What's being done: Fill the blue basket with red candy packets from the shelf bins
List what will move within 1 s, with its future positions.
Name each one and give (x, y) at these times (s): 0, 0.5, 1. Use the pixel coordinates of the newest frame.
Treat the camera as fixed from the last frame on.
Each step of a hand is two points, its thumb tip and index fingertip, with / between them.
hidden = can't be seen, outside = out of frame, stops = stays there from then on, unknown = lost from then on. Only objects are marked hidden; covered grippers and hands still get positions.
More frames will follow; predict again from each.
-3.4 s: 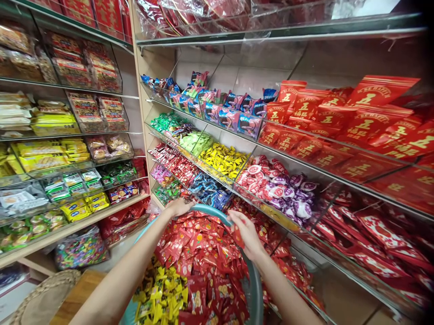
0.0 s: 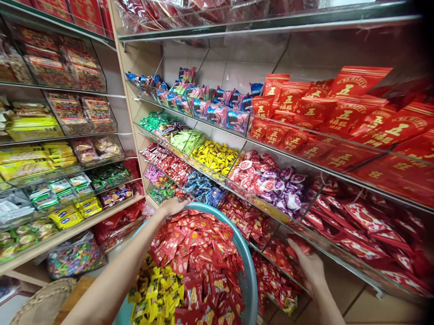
handful of red candy packets: (298, 247) (289, 286) (212, 239)
left hand: (191, 200)/(181, 210) (190, 203)/(180, 208) (193, 209)/(181, 214)
right hand: (290, 242)/(294, 244) (283, 284)/(275, 270) (201, 242)/(210, 234)

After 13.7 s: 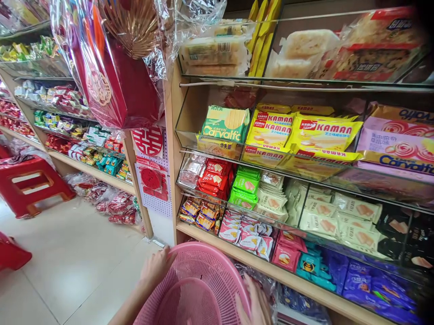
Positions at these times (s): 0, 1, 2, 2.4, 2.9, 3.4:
pink plastic basket: (195, 296) (189, 280) (189, 284) (190, 294) (193, 313) (193, 312)
small bunch of orange and blue snack packets: (207, 218) hidden hidden (204, 212) (195, 280) (191, 280)
left hand: (176, 253)/(169, 256) (165, 252)/(162, 258) (167, 252)/(163, 258) (169, 254)/(164, 257) (173, 255)/(169, 258) (172, 257)/(168, 261)
right hand: (231, 285)/(232, 264) (185, 210)/(190, 203) (186, 211)/(190, 204) (185, 214)/(187, 208) (194, 291)/(197, 278) (190, 289)/(193, 277)

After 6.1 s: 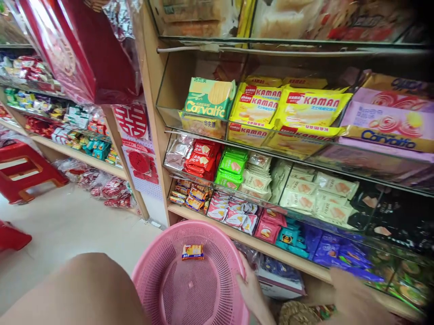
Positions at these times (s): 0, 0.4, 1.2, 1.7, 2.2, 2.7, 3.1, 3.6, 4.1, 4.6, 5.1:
pink plastic basket: (191, 283) (213, 251) (175, 256) (177, 252) (175, 251) (177, 252) (177, 253) (175, 258) (175, 259) stops
small bunch of orange and blue snack packets: (193, 253) (188, 249) (179, 242) (175, 239) (173, 236) (175, 237) (175, 237) (176, 237) stops
small bunch of orange and blue snack packets: hidden hidden (195, 199) (195, 199) (194, 198) (194, 198) (194, 199) (193, 198) (193, 198) (178, 231) (179, 235)
right hand: (237, 270)/(235, 249) (246, 269)/(244, 250) (220, 261)/(225, 250) (193, 200)/(191, 192) (192, 193)/(194, 182) (193, 193)/(195, 183) (194, 194)/(196, 184) (196, 193)/(196, 184) (193, 193)/(194, 185) (177, 234)/(177, 224) (177, 236)/(176, 232)

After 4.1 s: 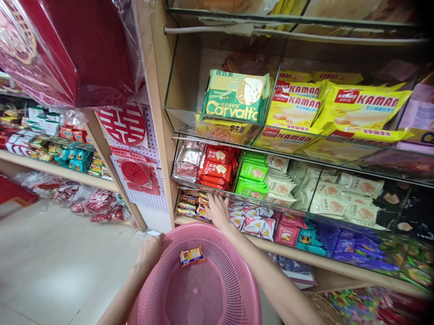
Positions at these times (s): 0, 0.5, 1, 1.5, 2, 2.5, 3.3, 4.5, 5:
small bunch of orange and blue snack packets: (203, 209) (192, 249) (191, 251) (189, 250) (186, 251) (186, 249) (188, 247) (191, 245) (192, 246)
right hand: (207, 204)/(207, 195) (197, 257)/(194, 243) (194, 257)/(190, 251) (194, 272)/(187, 241) (194, 265)/(182, 240) (189, 269)/(182, 239) (189, 257)/(184, 235) (193, 194)/(193, 192) (196, 196)/(194, 189)

